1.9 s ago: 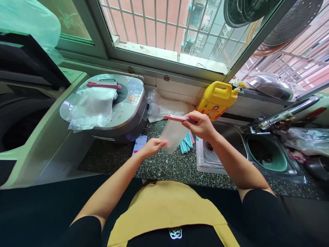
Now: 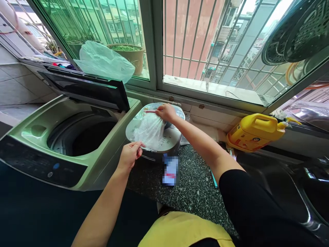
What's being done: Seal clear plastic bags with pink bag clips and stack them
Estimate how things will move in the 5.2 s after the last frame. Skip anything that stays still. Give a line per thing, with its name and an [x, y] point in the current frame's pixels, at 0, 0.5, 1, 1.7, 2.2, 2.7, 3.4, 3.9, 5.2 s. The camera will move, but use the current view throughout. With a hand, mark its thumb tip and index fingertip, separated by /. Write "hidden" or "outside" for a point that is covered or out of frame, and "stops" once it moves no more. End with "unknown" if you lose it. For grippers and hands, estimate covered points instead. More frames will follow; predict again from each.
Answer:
clear plastic bag: hidden hidden hidden hidden hidden hidden [212, 141] [219, 164] [212, 199]
left hand: [142, 141]/[145, 147] [136, 138]/[138, 144] [143, 136]/[143, 142] unknown
right hand: [155, 111]/[156, 111] [151, 108]/[151, 108] [159, 110]/[158, 111] [203, 109]/[200, 109] [216, 139]/[214, 138] [213, 139]/[211, 139] [227, 147]/[228, 150] [232, 174]/[230, 172] [232, 195]/[232, 197]

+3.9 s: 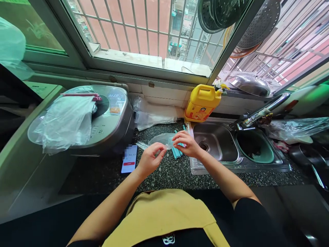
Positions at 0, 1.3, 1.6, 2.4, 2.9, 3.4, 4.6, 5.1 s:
clear plastic bag: [162, 141] [165, 173] [169, 170] [166, 154] [171, 151] [174, 145] [153, 154] [153, 171]
left hand: [165, 149]/[166, 152] [146, 156]/[147, 158] [149, 155]/[149, 157] [143, 143]/[146, 144] [164, 143]/[164, 134] [167, 138]/[164, 141] [174, 171]/[171, 175] [185, 171]/[183, 174]
right hand: [173, 147]/[173, 146] [184, 163]/[184, 164] [190, 158]/[192, 159] [184, 150]/[185, 152] [187, 149]/[187, 151] [203, 139]/[190, 141] [164, 148]/[151, 142] [159, 156]/[161, 156]

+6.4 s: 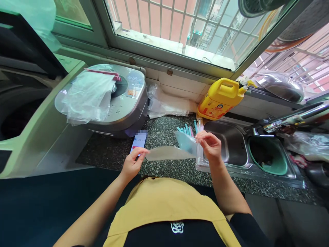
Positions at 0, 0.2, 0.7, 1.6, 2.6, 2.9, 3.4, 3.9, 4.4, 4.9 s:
clear plastic bag: [174, 151] [184, 147] [183, 158] [190, 149] [180, 137] [177, 139] [177, 144] [172, 144] [169, 150] [171, 150]
left hand: [146, 153]/[149, 153] [143, 149]/[145, 148] [136, 151]/[142, 148] [186, 131]/[181, 132] [174, 129]/[171, 132] [168, 128]/[165, 129] [167, 132]/[164, 133] [163, 129]/[158, 131] [164, 136]/[161, 138] [172, 146]/[170, 145]
right hand: [199, 140]/[199, 140] [210, 146]/[210, 146] [250, 143]/[242, 146] [186, 127]/[184, 129] [191, 158]/[189, 148] [194, 146]/[191, 147] [193, 144]/[197, 131] [180, 151]/[178, 144] [185, 147]/[186, 141] [169, 144]/[171, 147]

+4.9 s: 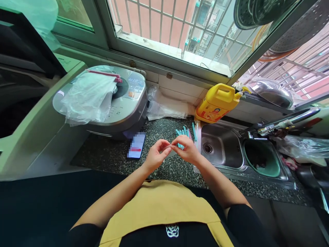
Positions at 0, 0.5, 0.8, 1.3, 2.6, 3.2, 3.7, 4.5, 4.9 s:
clear plastic bag: [171, 152] [170, 153] [171, 150] [161, 156] [170, 146] [171, 151] [173, 145] [182, 145] [185, 146]
left hand: [172, 148]/[169, 147] [169, 144]/[167, 147] [164, 140]/[162, 144] [152, 139]/[152, 140] [157, 135]/[155, 140] [166, 141]/[165, 142] [164, 149]/[161, 152] [167, 142]/[165, 142] [173, 142]/[173, 135]
right hand: [169, 145]/[171, 149] [172, 149]/[173, 152] [181, 147]/[181, 151] [169, 141]/[169, 143] [187, 137]/[182, 139] [171, 145]/[170, 136] [175, 131]/[177, 133] [182, 130]/[183, 132] [186, 130]/[187, 133]

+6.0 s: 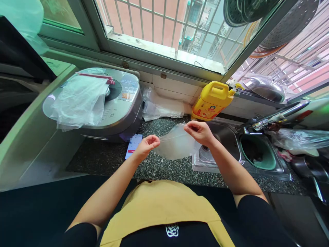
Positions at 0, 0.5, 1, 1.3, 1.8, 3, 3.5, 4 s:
clear plastic bag: [176, 143] [180, 144] [176, 144] [174, 142] [171, 138] [172, 140] [178, 149] [171, 145]
left hand: [162, 141]/[158, 142] [176, 138]/[176, 126] [182, 134]/[178, 133] [175, 130]/[170, 131] [162, 125]/[156, 126] [172, 125]/[170, 128] [178, 139]/[178, 133] [159, 134]/[158, 136]
right hand: [183, 128]/[185, 132] [181, 134]/[182, 138] [179, 134]/[180, 138] [181, 137]/[183, 139] [184, 132]/[186, 135] [181, 156]/[181, 160] [178, 137]/[178, 141] [186, 136]/[184, 137]

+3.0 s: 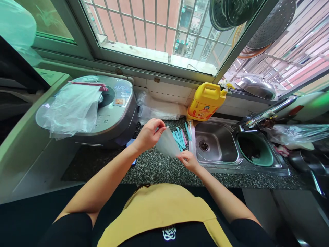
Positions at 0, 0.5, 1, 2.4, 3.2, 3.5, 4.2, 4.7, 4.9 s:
clear plastic bag: [168, 143] [172, 151] [166, 147] [160, 150] [166, 154] [165, 160] [168, 147] [167, 155] [168, 146]
left hand: [165, 127]/[164, 130] [172, 141]/[171, 135] [153, 138]/[153, 139] [151, 139]/[152, 142] [157, 141]/[158, 142] [165, 141]/[166, 143] [157, 134]/[154, 134] [159, 132]/[156, 133] [156, 131]/[152, 132]
right hand: [177, 158]/[178, 162] [172, 139]/[172, 143] [180, 138]/[179, 139] [189, 136]/[183, 138] [187, 138]/[183, 142] [175, 138]/[173, 143] [188, 131]/[184, 133] [178, 128]/[177, 131] [186, 127]/[184, 129]

